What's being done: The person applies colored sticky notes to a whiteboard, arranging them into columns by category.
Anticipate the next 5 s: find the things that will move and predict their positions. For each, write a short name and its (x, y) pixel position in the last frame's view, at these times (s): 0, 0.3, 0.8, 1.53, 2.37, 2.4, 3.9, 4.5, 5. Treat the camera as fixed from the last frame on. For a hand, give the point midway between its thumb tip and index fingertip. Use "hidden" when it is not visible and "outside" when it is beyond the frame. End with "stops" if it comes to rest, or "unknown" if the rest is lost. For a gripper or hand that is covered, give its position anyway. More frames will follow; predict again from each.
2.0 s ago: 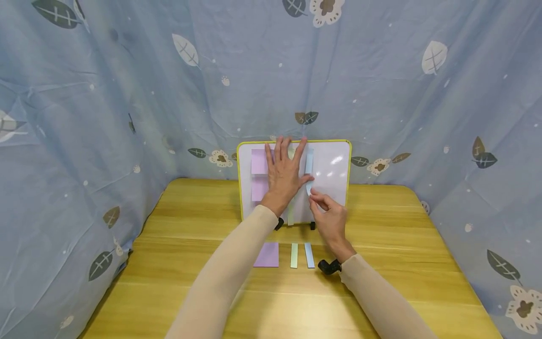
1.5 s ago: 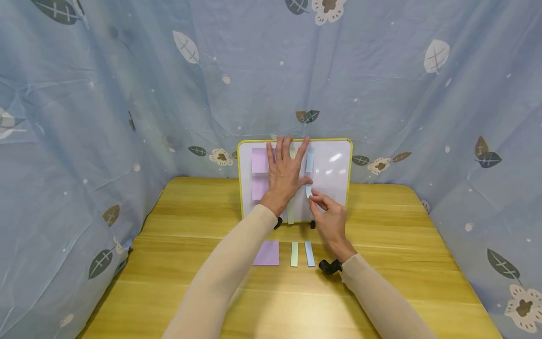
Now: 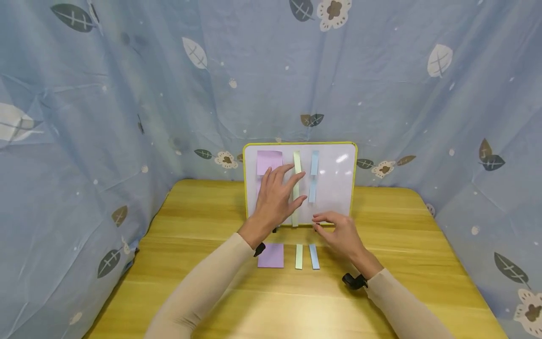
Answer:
left hand: (302, 185) (301, 199) (300, 225) (299, 252) (300, 257) (300, 257) (313, 256) stops
right hand: (311, 224) (307, 236) (307, 246) (307, 263) (310, 264) (310, 263) (314, 246) (319, 238) (322, 235)

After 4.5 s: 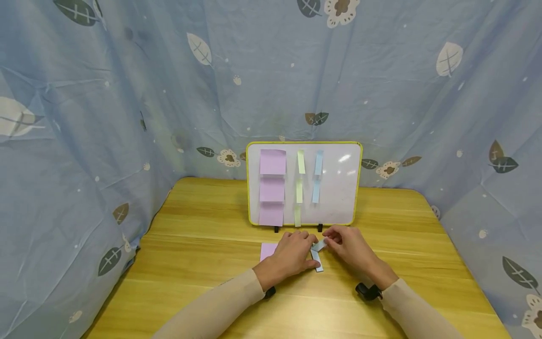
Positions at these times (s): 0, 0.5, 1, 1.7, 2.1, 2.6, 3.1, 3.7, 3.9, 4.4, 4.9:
light blue sticky note strip: (319, 246) (323, 244) (323, 241) (327, 229) (327, 219) (318, 214) stops
left hand: (315, 255) (316, 253) (316, 253) (317, 257) (317, 259) (315, 255) (309, 236) (305, 226) (304, 221) (311, 207) (312, 203)
right hand: (322, 239) (325, 236) (326, 234) (332, 227) (331, 223) (321, 222) (320, 220) stops

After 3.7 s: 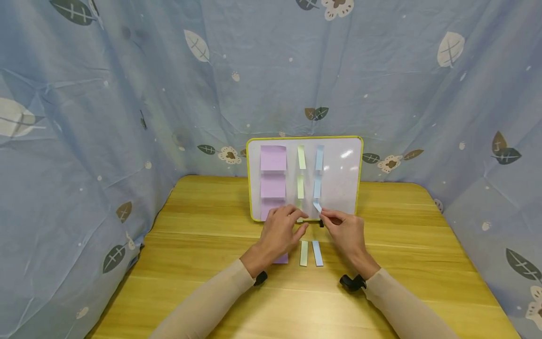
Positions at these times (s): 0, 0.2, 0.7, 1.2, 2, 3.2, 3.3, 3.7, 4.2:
left hand: (306, 222) (305, 217) (312, 203) (313, 199) (313, 199) (314, 198) (314, 198) (313, 201) (312, 203)

